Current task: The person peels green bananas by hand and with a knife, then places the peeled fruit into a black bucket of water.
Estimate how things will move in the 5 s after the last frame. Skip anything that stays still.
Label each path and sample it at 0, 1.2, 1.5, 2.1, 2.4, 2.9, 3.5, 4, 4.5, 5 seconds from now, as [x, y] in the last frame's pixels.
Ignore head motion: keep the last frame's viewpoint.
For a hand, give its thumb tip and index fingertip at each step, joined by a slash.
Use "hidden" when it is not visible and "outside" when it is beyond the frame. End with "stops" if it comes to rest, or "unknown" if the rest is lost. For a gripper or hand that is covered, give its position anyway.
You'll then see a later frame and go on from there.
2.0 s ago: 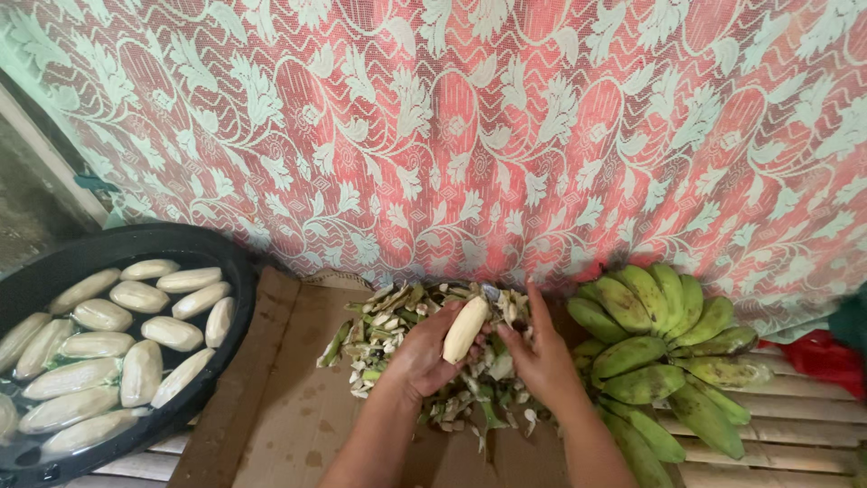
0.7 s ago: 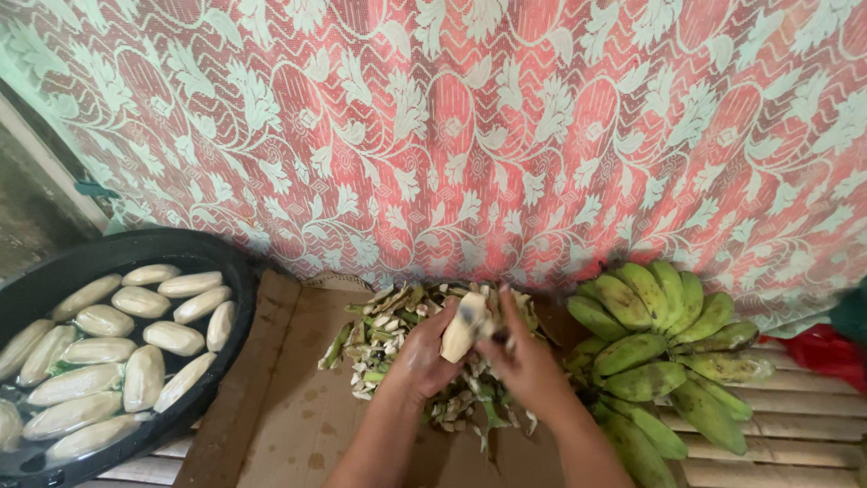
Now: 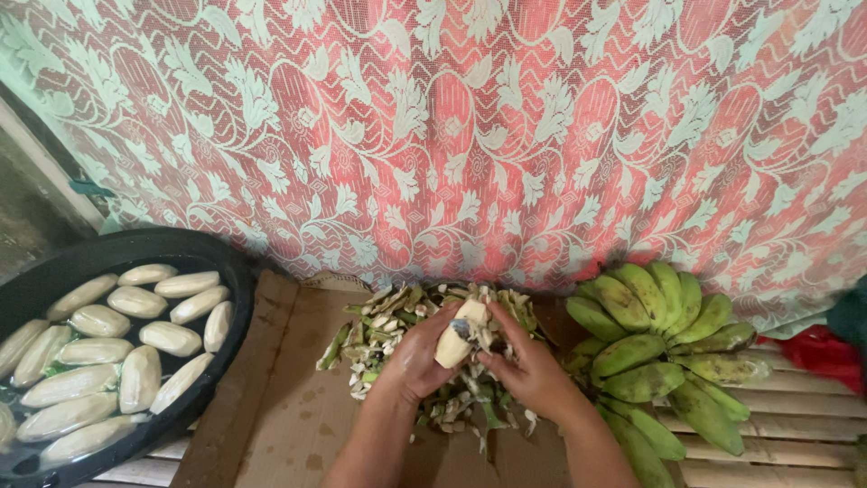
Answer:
peeled banana: [461, 335] [462, 343] [461, 336] [450, 335] [451, 340] [325, 259] [200, 314] stops
single green banana: [627, 354] [627, 354] [627, 354] [627, 354] [627, 354] [627, 354] [627, 354] [645, 368] [585, 330] [440, 296]
yellow-handled knife: [496, 351] [496, 341] [500, 350] [486, 355] [494, 353] [525, 333] [661, 317] [711, 318] [636, 323] [518, 348]
left hand: [453, 304]/[474, 305] [462, 315]/[478, 314] [454, 307]/[472, 308] [447, 302]/[465, 306] [452, 307]/[466, 315] [342, 262]/[331, 252] [595, 322]/[601, 294] [653, 357]/[627, 328] [587, 320]/[566, 292] [429, 288]/[423, 277]
right hand: [482, 358]/[491, 301] [480, 349]/[484, 303] [488, 359]/[489, 306] [471, 363]/[484, 305] [481, 364]/[480, 314] [509, 338]/[514, 300] [655, 295]/[677, 271] [728, 301]/[735, 290] [655, 288]/[644, 289] [512, 335]/[524, 297]

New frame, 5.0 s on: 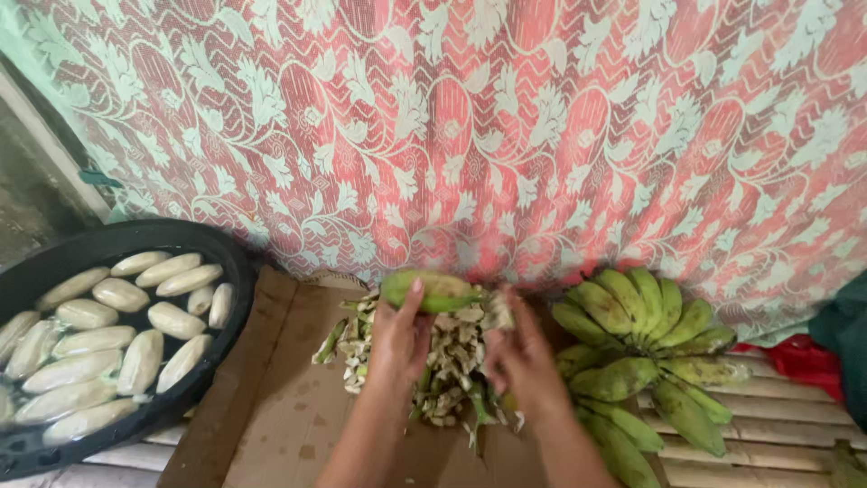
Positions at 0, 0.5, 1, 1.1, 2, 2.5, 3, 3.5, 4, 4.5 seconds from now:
single green banana: [428, 290] [415, 295] [403, 298] [405, 296] [440, 294] [418, 316] [427, 311] [431, 313] [442, 313] [430, 342]
yellow-handled knife: [504, 346] [472, 347] [459, 339] [462, 339] [476, 335] [457, 348] [479, 336] [522, 344] [496, 338] [482, 358]
left hand: [419, 285]/[414, 275] [421, 308]/[406, 284] [414, 307]/[396, 289] [417, 306]/[400, 289] [420, 306]/[421, 290] [412, 303]/[411, 291] [436, 312]/[405, 275] [440, 322]/[420, 279] [450, 334]/[444, 290] [432, 351]/[442, 315]
right hand: [498, 333]/[511, 297] [466, 336]/[467, 312] [450, 321]/[447, 312] [454, 316]/[451, 310] [468, 317]/[473, 311] [442, 352]/[446, 329] [470, 310]/[475, 308] [512, 306]/[504, 314] [493, 323]/[492, 291] [472, 358]/[469, 321]

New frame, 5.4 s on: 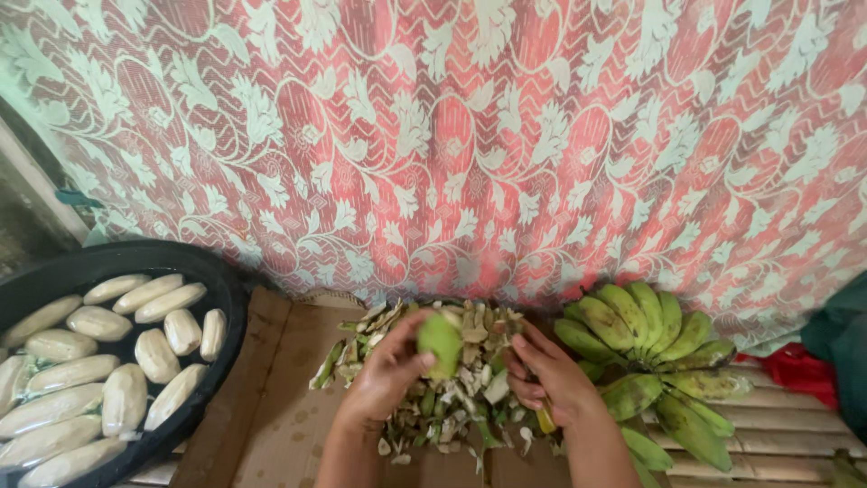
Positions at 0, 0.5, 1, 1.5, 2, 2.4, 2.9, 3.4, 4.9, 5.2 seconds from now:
single green banana: [439, 346] [429, 321] [428, 322] [437, 324] [446, 325] [452, 329] [449, 334] [451, 332] [426, 318] [428, 321]
yellow-handled knife: [526, 369] [470, 374] [472, 369] [486, 372] [486, 378] [491, 378] [496, 379] [500, 373] [470, 381] [472, 376]
left hand: [441, 364]/[446, 319] [413, 317]/[418, 302] [428, 326]/[412, 306] [429, 323]/[417, 299] [451, 335]/[428, 304] [456, 339]/[438, 303] [444, 336]/[437, 307] [449, 343]/[436, 301] [413, 319]/[417, 295] [418, 320]/[420, 294]
right hand: [513, 341]/[498, 333] [453, 381]/[457, 325] [457, 357]/[460, 325] [468, 362]/[466, 323] [477, 350]/[471, 324] [480, 343]/[470, 322] [483, 352]/[472, 326] [497, 340]/[481, 324] [454, 381]/[454, 326] [457, 368]/[457, 326]

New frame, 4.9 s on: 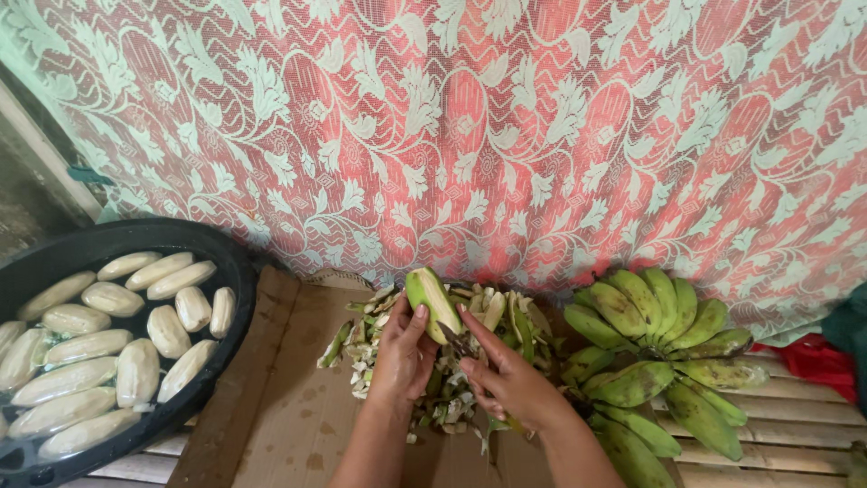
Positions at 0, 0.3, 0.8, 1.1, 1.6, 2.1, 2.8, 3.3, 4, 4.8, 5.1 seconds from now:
single green banana: [433, 305] [435, 308] [439, 312] [449, 308] [445, 310] [430, 305] [428, 301] [431, 305] [442, 310] [448, 318] [458, 334]
yellow-handled knife: [477, 369] [480, 364] [488, 364] [488, 362] [488, 363] [505, 346] [470, 354] [476, 363] [491, 362] [523, 339] [489, 359]
left hand: [420, 306]/[425, 281] [425, 307]/[427, 280] [431, 313]/[433, 285] [451, 320]/[433, 282] [450, 319]/[434, 285] [421, 299]/[428, 277] [420, 301]/[424, 280] [425, 302]/[430, 277] [438, 310]/[431, 283] [441, 312]/[435, 295] [455, 331]/[450, 301]
right hand: [461, 368]/[462, 313] [464, 355]/[464, 313] [472, 351]/[469, 317] [480, 331]/[471, 312] [477, 345]/[473, 314] [500, 329]/[505, 300] [453, 356]/[457, 311] [459, 355]/[460, 313] [475, 344]/[470, 313] [513, 322]/[521, 288] [473, 347]/[481, 303]

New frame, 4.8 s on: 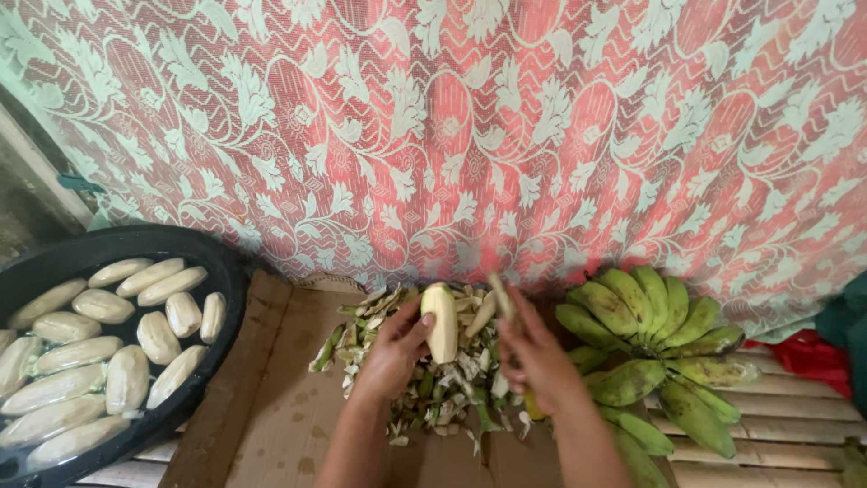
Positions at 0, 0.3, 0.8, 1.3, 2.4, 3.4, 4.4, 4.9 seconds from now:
single green banana: [440, 323] [451, 339] [455, 339] [455, 333] [414, 310] [414, 312] [434, 314] [439, 315]
yellow-handled knife: [515, 342] [482, 363] [493, 366] [492, 369] [456, 368] [468, 369] [478, 366] [480, 369]
left hand: [433, 317]/[427, 300] [447, 335]/[443, 306] [454, 345]/[450, 306] [446, 329]/[448, 306] [404, 311]/[410, 291] [413, 313]/[403, 286] [445, 321]/[426, 289] [447, 323]/[428, 292]
right hand: [504, 325]/[512, 291] [465, 351]/[473, 307] [483, 336]/[477, 309] [481, 342]/[474, 313] [437, 374]/[449, 321] [454, 359]/[451, 321] [465, 340]/[462, 316] [467, 339]/[465, 311]

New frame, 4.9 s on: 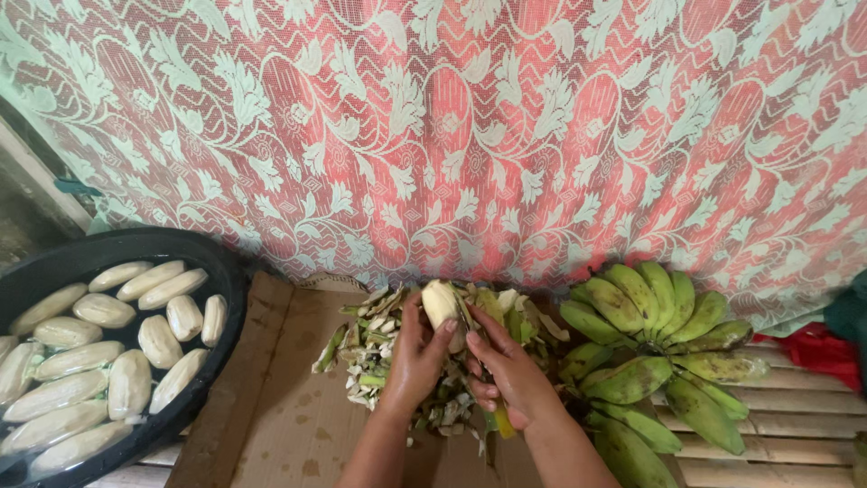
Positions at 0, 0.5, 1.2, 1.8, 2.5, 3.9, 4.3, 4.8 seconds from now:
single green banana: [443, 313] [442, 324] [421, 306] [425, 307] [434, 307] [451, 333] [445, 334] [414, 306]
yellow-handled knife: [485, 367] [501, 370] [461, 362] [476, 363] [481, 364] [496, 368] [503, 369] [528, 338]
left hand: [451, 321]/[432, 290] [443, 334]/[434, 294] [409, 307]/[414, 292] [420, 306]/[420, 289] [432, 311]/[427, 283] [451, 340]/[447, 302] [445, 341]/[440, 300] [401, 304]/[402, 278]
right hand: [472, 337]/[469, 309] [487, 345]/[475, 325] [444, 367]/[457, 315] [465, 346]/[463, 315] [470, 341]/[468, 313] [475, 345]/[472, 310] [487, 342]/[474, 316] [530, 308]/[538, 274]

